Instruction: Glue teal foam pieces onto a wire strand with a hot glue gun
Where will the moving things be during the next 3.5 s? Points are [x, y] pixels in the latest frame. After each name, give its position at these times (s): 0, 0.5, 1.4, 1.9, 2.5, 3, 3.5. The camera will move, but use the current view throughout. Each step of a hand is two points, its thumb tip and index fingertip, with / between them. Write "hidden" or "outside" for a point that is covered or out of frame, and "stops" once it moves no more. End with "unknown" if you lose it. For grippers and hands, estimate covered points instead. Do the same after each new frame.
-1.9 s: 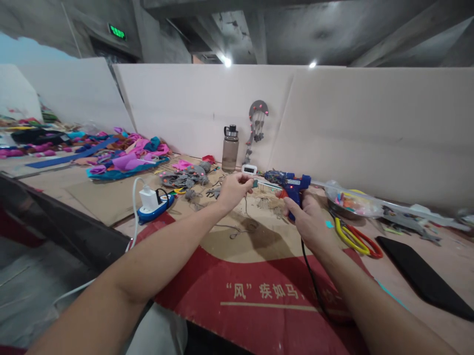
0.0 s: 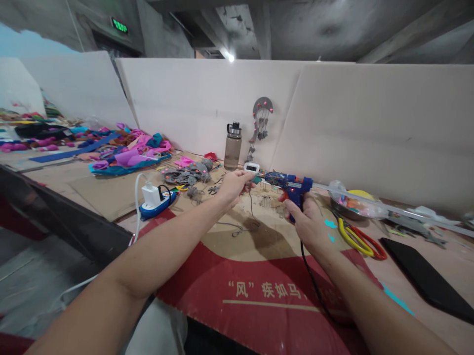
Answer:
blue hot glue gun: [293, 184] [293, 185] [293, 185] [289, 206] [305, 211] hidden hidden
teal foam piece on a wire strand: [257, 179] [257, 180] [256, 178] [260, 180] [272, 188] stops
left hand: [255, 173]/[254, 178] [255, 174]/[254, 179] [255, 173]/[252, 178] [257, 175]/[257, 179] [270, 186]/[268, 187] [272, 187]/[270, 189] [271, 188]/[270, 193]
right hand: [286, 198]/[288, 197] [285, 199]/[288, 194] [285, 200]/[288, 197] [290, 208]/[297, 210] [272, 196]/[279, 194] [277, 196]/[277, 198] [277, 196]/[277, 199]

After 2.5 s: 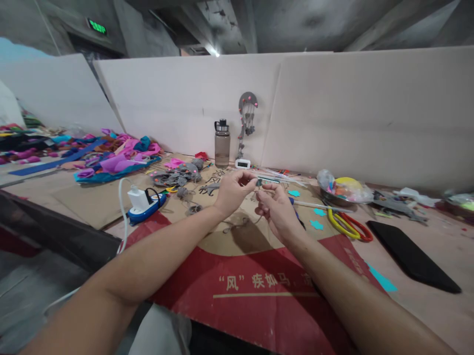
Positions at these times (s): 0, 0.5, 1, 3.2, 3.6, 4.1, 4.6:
blue hot glue gun: [290, 201] hidden hidden [294, 165] [285, 172] [281, 176] [280, 177]
teal foam piece on a wire strand: [258, 182] [260, 184] [259, 185] [247, 167] [248, 168] [250, 169] [251, 171]
left hand: [257, 181]/[256, 182] [259, 181]/[257, 183] [259, 182]/[258, 187] [244, 167]/[243, 168] [244, 167]/[244, 168] [247, 168]/[245, 168] [250, 169]/[247, 171]
right hand: [258, 190]/[266, 187] [263, 190]/[264, 192] [264, 189]/[264, 192] [287, 181]/[291, 180] [274, 187]/[279, 182] [273, 192]/[275, 184] [272, 192]/[274, 184]

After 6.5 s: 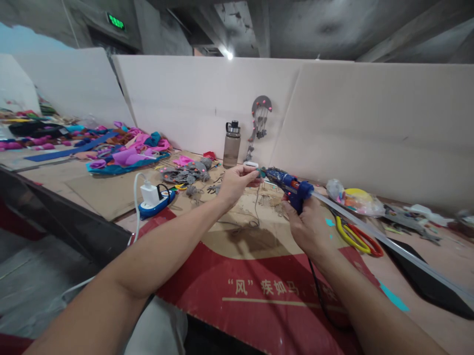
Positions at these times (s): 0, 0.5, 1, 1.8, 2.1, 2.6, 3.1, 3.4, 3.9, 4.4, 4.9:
blue hot glue gun: [293, 185] [293, 186] [291, 186] [291, 187] [291, 186] [294, 186] [301, 191] [286, 212] [278, 208] stops
teal foam piece on a wire strand: [262, 173] [262, 173] [262, 174] [263, 175] [262, 172] [261, 171] [262, 173] [269, 180] [277, 191] stops
left hand: [262, 170]/[258, 172] [263, 171]/[258, 172] [263, 171]/[258, 173] [264, 172]/[260, 174] [263, 170]/[258, 172] [260, 169]/[256, 170] [258, 173]/[258, 173] [265, 181]/[265, 180] [273, 192]/[273, 188] [273, 189]/[272, 191] [271, 187]/[271, 189]
right hand: [284, 200]/[286, 193] [284, 200]/[286, 190] [283, 200]/[284, 189] [282, 201]/[284, 192] [283, 200]/[285, 189] [285, 200]/[288, 191] [290, 200]/[296, 201] [289, 202]/[296, 208] [272, 195]/[285, 194] [278, 194]/[287, 193] [278, 195]/[286, 189]

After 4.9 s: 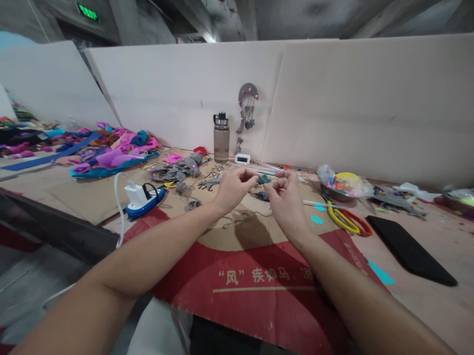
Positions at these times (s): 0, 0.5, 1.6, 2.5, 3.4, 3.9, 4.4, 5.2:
teal foam piece on a wire strand: [263, 179] [263, 180] [263, 182] [264, 184] [264, 186] stops
left hand: [259, 177]/[259, 179] [263, 178]/[261, 182] [263, 179]/[261, 183] [266, 180]/[264, 186] [263, 182]/[261, 184] [262, 184]/[260, 186] [262, 187]/[262, 188] [263, 188]/[261, 191]
right hand: [266, 184]/[274, 178] [266, 184]/[266, 185] stops

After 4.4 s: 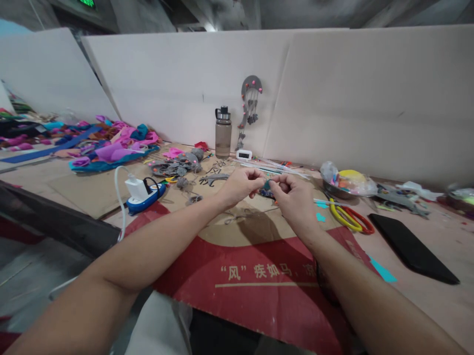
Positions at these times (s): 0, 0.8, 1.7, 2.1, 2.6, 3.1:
teal foam piece on a wire strand: [267, 184] [267, 185] [268, 188] [273, 188] [278, 185] [280, 185]
left hand: [265, 182]/[265, 184] [266, 184]/[264, 187] [267, 186]/[269, 185] [254, 172]/[252, 182] [252, 183]/[252, 186] [250, 183]/[246, 187]
right hand: [272, 182]/[270, 185] [272, 182]/[270, 182] [272, 185]/[272, 189] [276, 185]/[277, 192] [280, 182]/[291, 190] [280, 182]/[292, 190]

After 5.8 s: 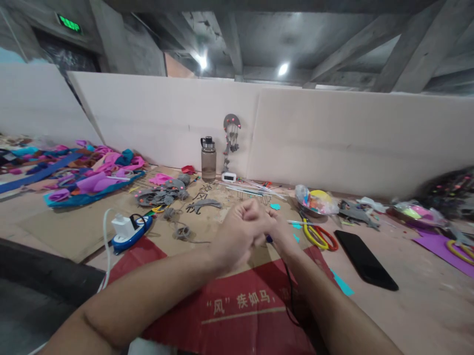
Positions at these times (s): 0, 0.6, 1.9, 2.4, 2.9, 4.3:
blue hot glue gun: [268, 238] [268, 238] [268, 238] [268, 238] [268, 238] [249, 221]
teal foam piece on a wire strand: hidden [254, 218] [251, 216] [250, 214] [246, 209] [230, 191]
left hand: [284, 220]/[246, 223] [252, 212]/[253, 215] [252, 212]/[250, 212] [249, 210]/[247, 211] [245, 205]/[243, 207] [228, 189]/[226, 190]
right hand: [259, 215]/[263, 220] [257, 217]/[260, 221] [255, 215]/[255, 212] [255, 214]/[255, 217] [251, 216]/[249, 223] [258, 212]/[258, 218]

